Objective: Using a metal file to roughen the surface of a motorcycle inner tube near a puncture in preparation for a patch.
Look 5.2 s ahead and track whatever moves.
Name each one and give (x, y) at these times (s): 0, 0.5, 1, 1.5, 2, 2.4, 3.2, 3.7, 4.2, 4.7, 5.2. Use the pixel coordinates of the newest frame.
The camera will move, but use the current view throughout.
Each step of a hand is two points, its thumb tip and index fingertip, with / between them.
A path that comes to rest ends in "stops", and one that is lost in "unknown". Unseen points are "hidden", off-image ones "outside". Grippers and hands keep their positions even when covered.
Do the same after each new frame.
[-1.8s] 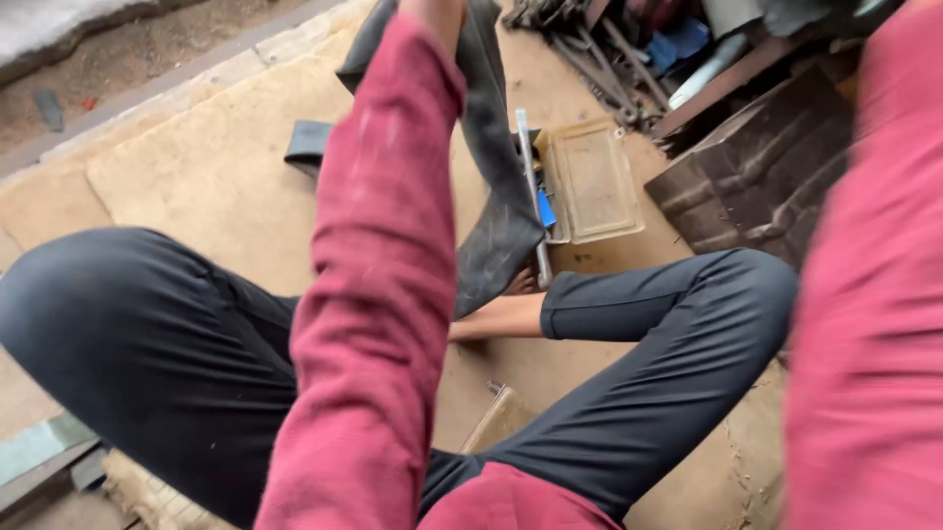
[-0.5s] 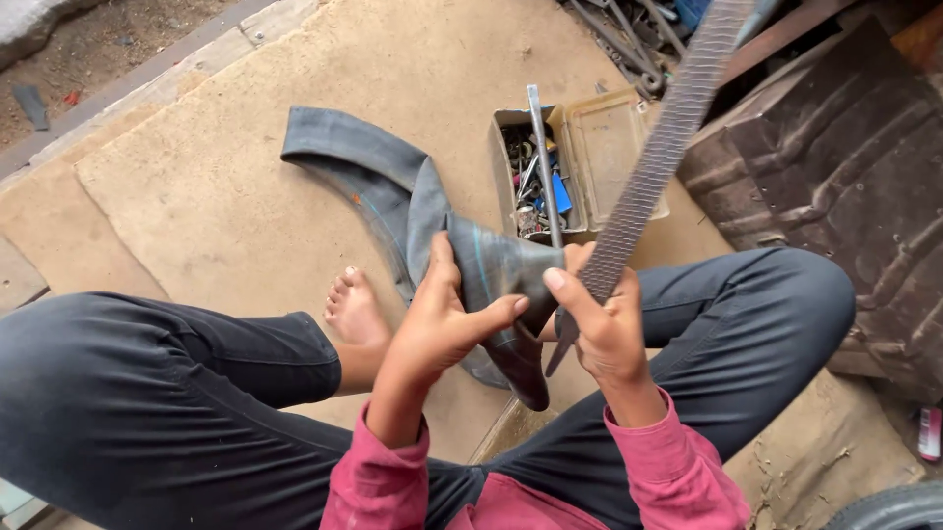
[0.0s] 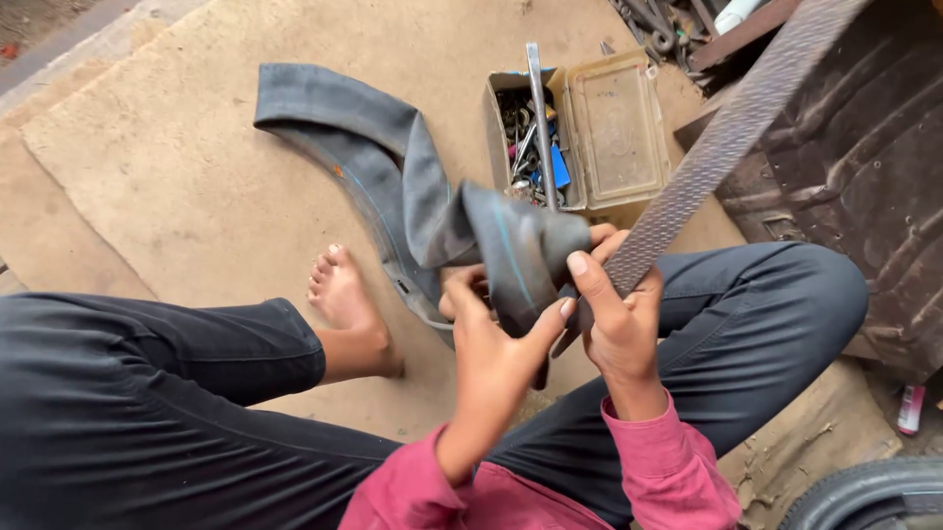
gray rubber inner tube: (435, 206) (433, 193) (444, 218) (422, 206) (421, 204) (414, 206) (424, 203) (419, 213) (410, 213) (415, 207) (415, 203)
long flat metal file: (707, 165) (753, 232) (648, 199) (601, 216) (512, 350) (507, 262) (525, 309) (497, 278) (500, 308) (518, 353) (528, 339)
left hand: (564, 306)/(494, 264) (547, 277)/(462, 220) (524, 348)/(480, 287) (480, 317)/(480, 293) (466, 308)/(469, 285) (473, 309)/(479, 292) (470, 296)/(474, 286) (478, 305)/(482, 297) (475, 301)/(479, 297) (471, 301)/(472, 288) (443, 302)/(456, 307)
right hand: (575, 264)/(592, 275) (576, 260)/(596, 273) (564, 279)/(592, 285) (560, 330)/(564, 314) (559, 423)/(541, 428) (538, 327)/(521, 348) (552, 393)/(545, 422) (536, 331)/(529, 372) (521, 364)/(518, 402) (550, 414)/(551, 424) (552, 385)/(555, 419)

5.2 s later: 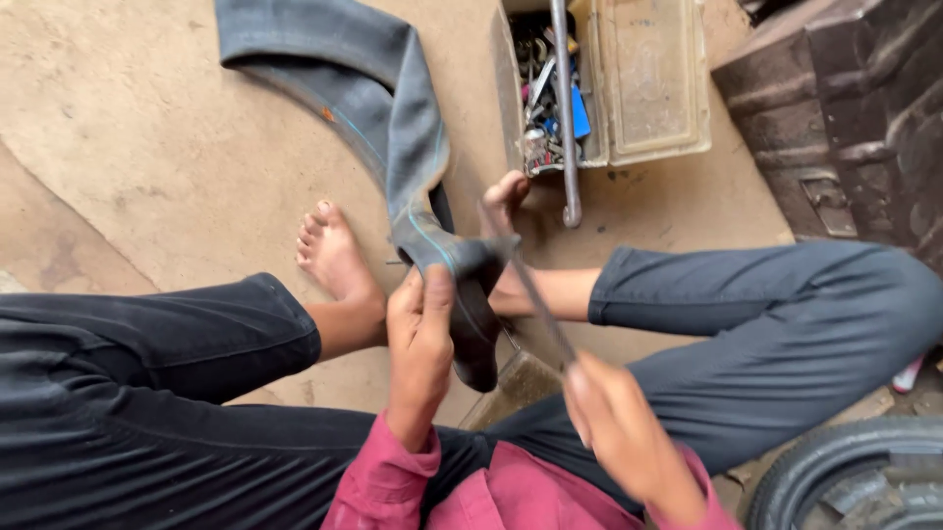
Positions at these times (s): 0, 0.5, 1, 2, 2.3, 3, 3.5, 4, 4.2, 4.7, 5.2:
gray rubber inner tube: (415, 162) (418, 172) (417, 171) (420, 175) (429, 169) (427, 179) (421, 175) (431, 171) (428, 177) (413, 169) (435, 186)
long flat metal file: (545, 317) (526, 260) (517, 311) (531, 319) (482, 256) (533, 289) (516, 284) (533, 276) (539, 264) (532, 306) (548, 340)
left hand: (452, 281)/(466, 284) (480, 277)/(488, 277) (469, 269)/(480, 263) (447, 259)/(473, 282) (447, 274)/(465, 297) (516, 309)/(508, 273) (510, 295)/(506, 259) (517, 301)/(513, 272) (532, 306)/(528, 277) (520, 297)/(522, 270) (517, 296)/(519, 280)
right hand: (573, 370)/(573, 402) (538, 342)/(541, 318) (556, 405)/(544, 334) (566, 409)/(556, 338) (539, 354)/(521, 279) (575, 394)/(566, 324) (565, 382)/(552, 308) (562, 381)/(559, 302) (567, 361)/(561, 281) (560, 415)/(566, 333) (569, 418)/(574, 342)

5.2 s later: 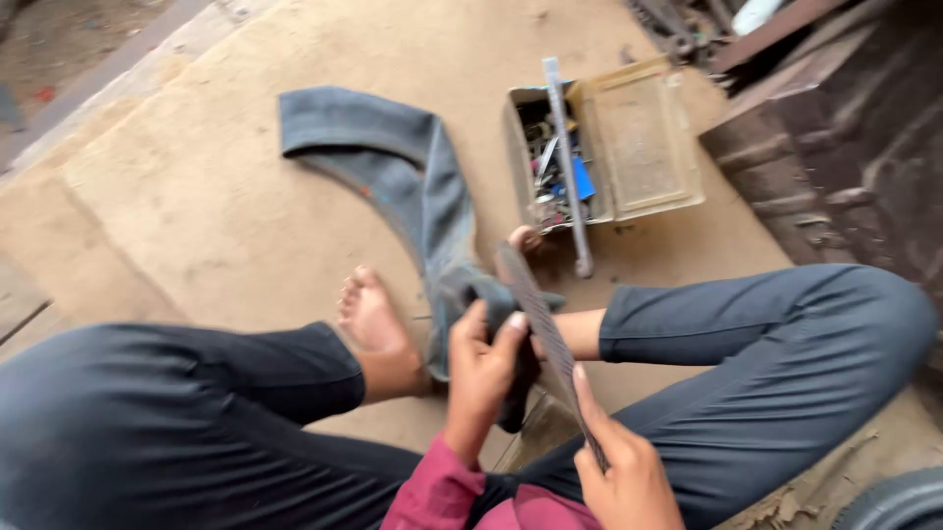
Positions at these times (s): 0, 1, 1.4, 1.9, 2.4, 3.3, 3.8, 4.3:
gray rubber inner tube: (446, 221) (448, 212) (432, 220) (427, 210) (433, 221) (437, 209) stops
long flat metal file: (553, 350) (532, 318) (505, 262) (492, 241) (493, 287) (520, 357) (521, 336) (519, 298)
left hand: (522, 312)/(523, 298) (518, 314)/(519, 297) (508, 308)/(506, 290) (501, 317)/(497, 293) (488, 318)/(486, 294) (465, 297)/(484, 295) (471, 295)/(485, 290) (458, 292)/(471, 282)
right hand: (577, 424)/(575, 349) (565, 411)/(558, 336) (538, 351)/(531, 277) (528, 326)/(512, 253) (529, 374)/(518, 301) (560, 456)/(547, 378) (557, 433)/(548, 352) (553, 383)/(537, 302)

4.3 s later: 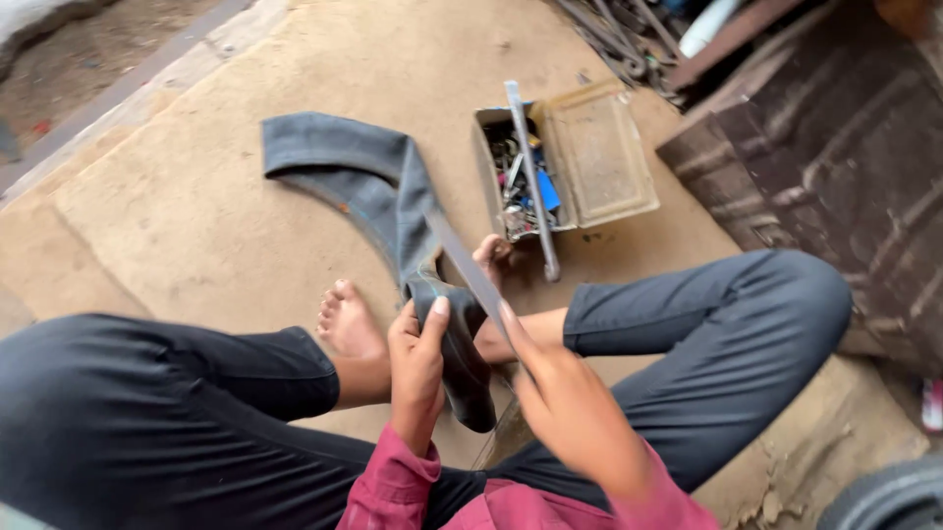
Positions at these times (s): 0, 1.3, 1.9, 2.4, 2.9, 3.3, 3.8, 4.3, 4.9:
long flat metal file: (491, 302) (532, 357) (495, 355) (507, 368) (512, 334) (500, 280) (551, 344) (525, 343) (528, 361)
left hand: (441, 303)/(452, 294) (422, 304)/(463, 300) (458, 321)/(481, 330) (391, 311)/(440, 297) (439, 310)/(462, 317) (484, 316)/(493, 315) (509, 325)/(495, 292) (500, 322)/(491, 290) (504, 335)/(495, 305)
right hand: (524, 379)/(507, 305) (577, 443)/(550, 362) (537, 431)/(517, 373) (557, 460)/(541, 394) (556, 431)/(540, 365) (527, 361)/(517, 294) (583, 440)/(580, 381) (547, 439)/(539, 365) (578, 452)/(562, 386)

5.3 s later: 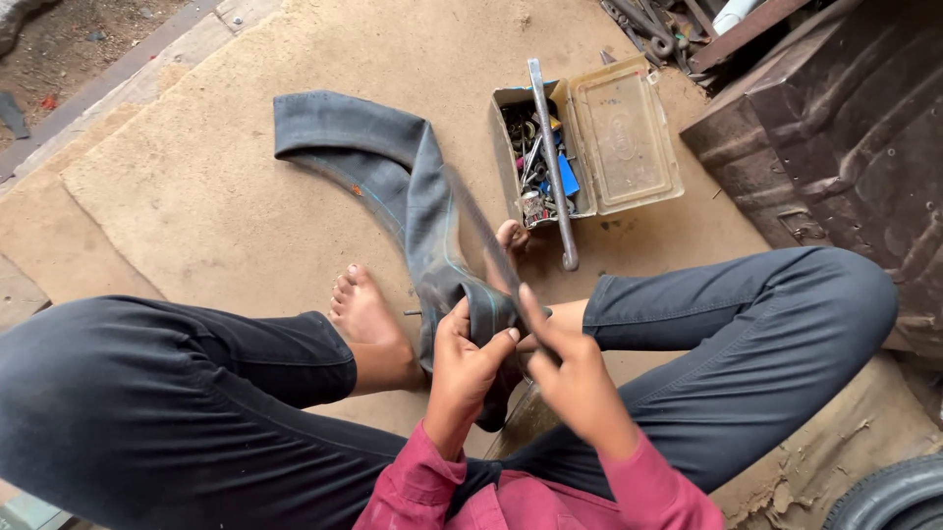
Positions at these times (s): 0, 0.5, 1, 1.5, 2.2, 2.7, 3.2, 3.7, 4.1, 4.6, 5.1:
long flat metal file: (504, 271) (526, 324) (563, 324) (511, 296) (541, 307) (506, 301) (511, 307) (507, 318) (526, 296) (510, 258) (512, 281)
left hand: (516, 329)/(510, 297) (512, 322)/(500, 292) (505, 319)/(496, 294) (501, 322)/(496, 298) (507, 327)/(505, 304) (497, 323)/(493, 298) (501, 326)/(499, 297) (497, 320)/(492, 289) (498, 317)/(489, 291) (502, 316)/(494, 288) (504, 315)/(501, 288)
right hand: (536, 360)/(527, 292) (568, 426)/(547, 348) (589, 420)/(576, 341) (541, 376)/(527, 308) (550, 386)/(540, 317) (538, 387)/(526, 321) (538, 397)/(530, 330) (541, 409)/(532, 342) (533, 364)/(541, 303) (517, 310)/(528, 259) (523, 324)/(530, 280)

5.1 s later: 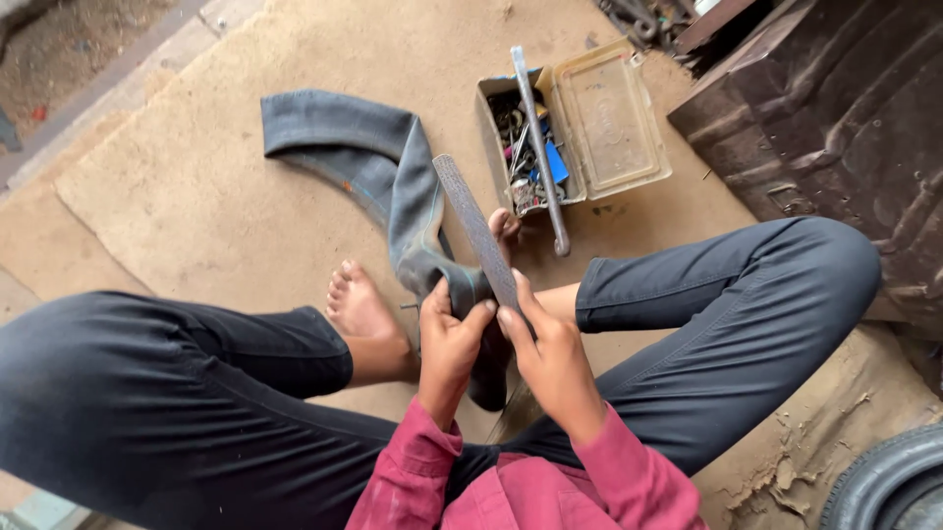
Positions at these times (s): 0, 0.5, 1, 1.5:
long flat metal file: (495, 268) (507, 293) (526, 305) (506, 254)
right hand: (507, 309)/(513, 266) (517, 349)/(526, 307) (545, 373)/(552, 321) (515, 301)/(514, 254)

